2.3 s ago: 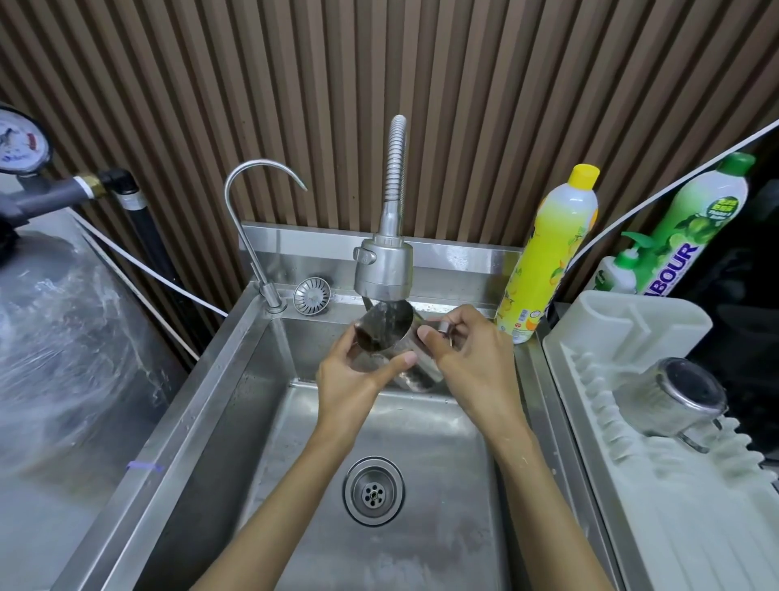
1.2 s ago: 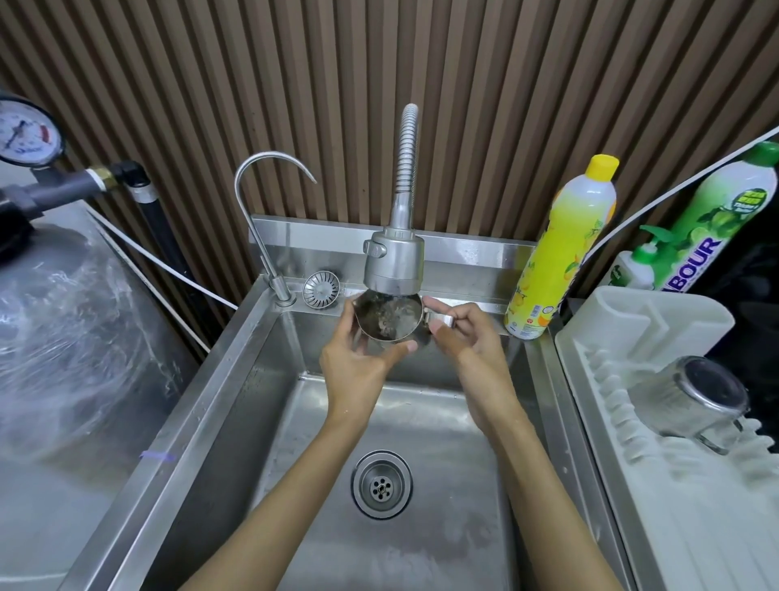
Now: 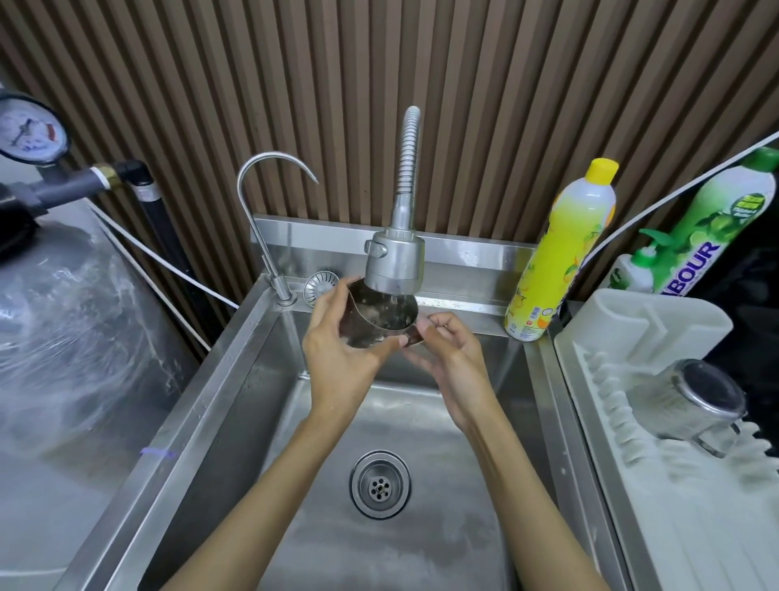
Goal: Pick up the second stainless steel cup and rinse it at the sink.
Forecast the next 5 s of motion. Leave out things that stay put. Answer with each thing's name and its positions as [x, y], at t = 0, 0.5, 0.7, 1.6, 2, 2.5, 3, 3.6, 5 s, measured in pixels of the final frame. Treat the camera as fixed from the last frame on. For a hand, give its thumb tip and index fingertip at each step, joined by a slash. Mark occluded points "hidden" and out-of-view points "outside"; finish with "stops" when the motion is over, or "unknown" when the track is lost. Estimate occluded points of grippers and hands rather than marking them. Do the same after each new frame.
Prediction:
stainless steel cup with handle: [380, 317] [412, 366] [414, 333] [411, 352] [423, 333] [403, 328] [388, 334] [393, 324] [390, 367]
left hand: [419, 339]/[369, 274] [420, 352]/[406, 343] [425, 357]/[403, 318] [407, 386]/[413, 378] [386, 387]/[389, 370] [411, 377]/[407, 349] [416, 360]/[371, 301] [417, 349]/[382, 295] [428, 355]/[373, 327]
right hand: [416, 322]/[423, 333] [425, 323]/[447, 341] [436, 326]/[450, 334] [420, 338]/[423, 329] [425, 352]/[406, 338] [407, 340]/[411, 338] [421, 343]/[434, 355] [429, 327]/[442, 337] [425, 332]/[435, 347]

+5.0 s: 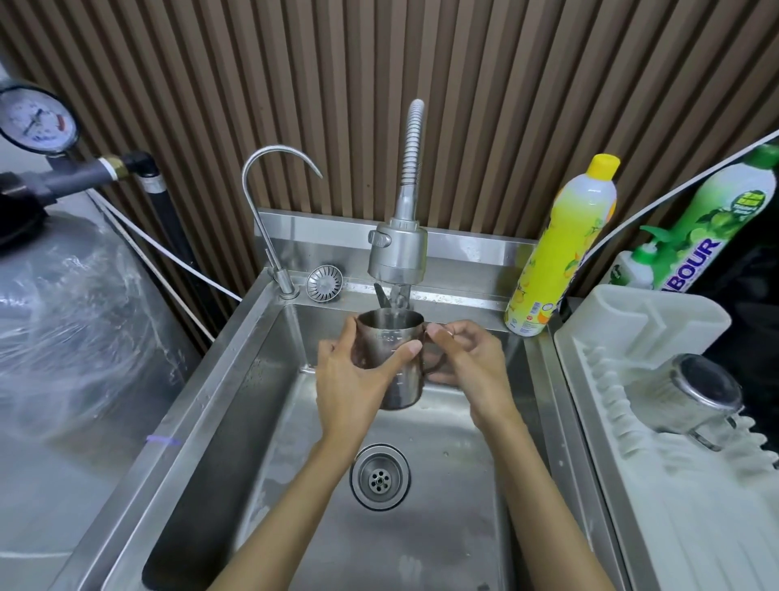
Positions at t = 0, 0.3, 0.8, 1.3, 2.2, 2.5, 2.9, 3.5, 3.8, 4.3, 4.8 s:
stainless steel cup with handle: [392, 357] [412, 323] [380, 318] [412, 324] [417, 350] [395, 308] [382, 339] [400, 299] [379, 312] [411, 333] [371, 315]
left hand: [429, 345]/[376, 319] [431, 347]/[406, 308] [421, 334]/[351, 271] [428, 343]/[405, 302] [430, 338]/[410, 331] [424, 334]/[386, 280] [421, 331]/[360, 291] [427, 327]/[380, 266] [415, 329]/[359, 270] [430, 349]/[406, 318] [410, 329]/[361, 271]
right hand: [427, 323]/[436, 337] [438, 313]/[451, 322] [415, 324]/[418, 335] [437, 308]/[448, 316] [439, 302]/[452, 316] [435, 310]/[446, 316] [420, 320]/[425, 335] [428, 308]/[452, 320] [417, 317]/[418, 330] [433, 311]/[449, 325] [404, 324]/[404, 337]

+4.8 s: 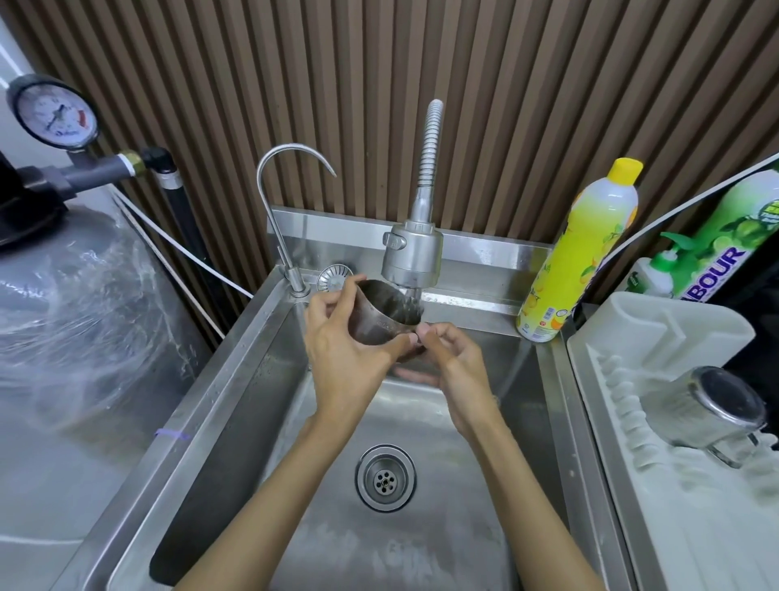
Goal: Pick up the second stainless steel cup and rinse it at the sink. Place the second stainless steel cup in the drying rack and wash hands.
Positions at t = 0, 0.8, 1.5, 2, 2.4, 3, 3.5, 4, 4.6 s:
stainless steel cup with handle: [382, 317] [410, 295] [424, 340] [391, 298] [415, 352] [429, 327] [433, 337] [718, 423] [777, 485]
left hand: [421, 332]/[373, 273] [436, 329]/[396, 259] [441, 351]/[421, 314] [435, 323]/[394, 262] [425, 326]/[408, 319] [395, 311]/[414, 349] [447, 376]/[421, 343] [654, 430]/[669, 365] [690, 474]/[762, 438]
right hand: [416, 327]/[415, 341] [438, 315]/[454, 323] [446, 313]/[463, 325] [429, 315]/[436, 327] [438, 307]/[455, 326] [424, 335]/[410, 329] [419, 347]/[450, 301] [673, 428]/[756, 395] [718, 486]/outside

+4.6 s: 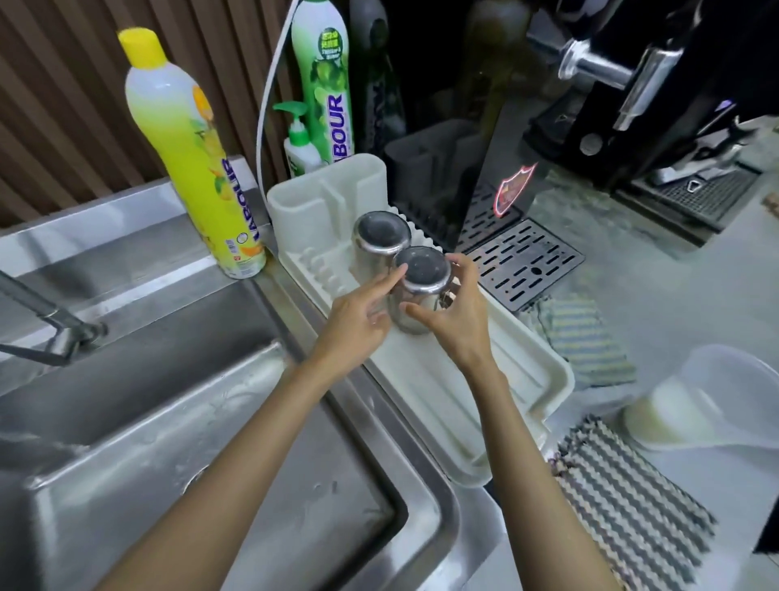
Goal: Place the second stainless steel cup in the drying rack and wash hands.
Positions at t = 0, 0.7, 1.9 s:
left hand: [385, 315]/[403, 255] [197, 328]/[199, 297] [157, 331]/[158, 310]
right hand: [404, 309]/[440, 262] [345, 274]/[367, 243] [193, 311]/[183, 302]

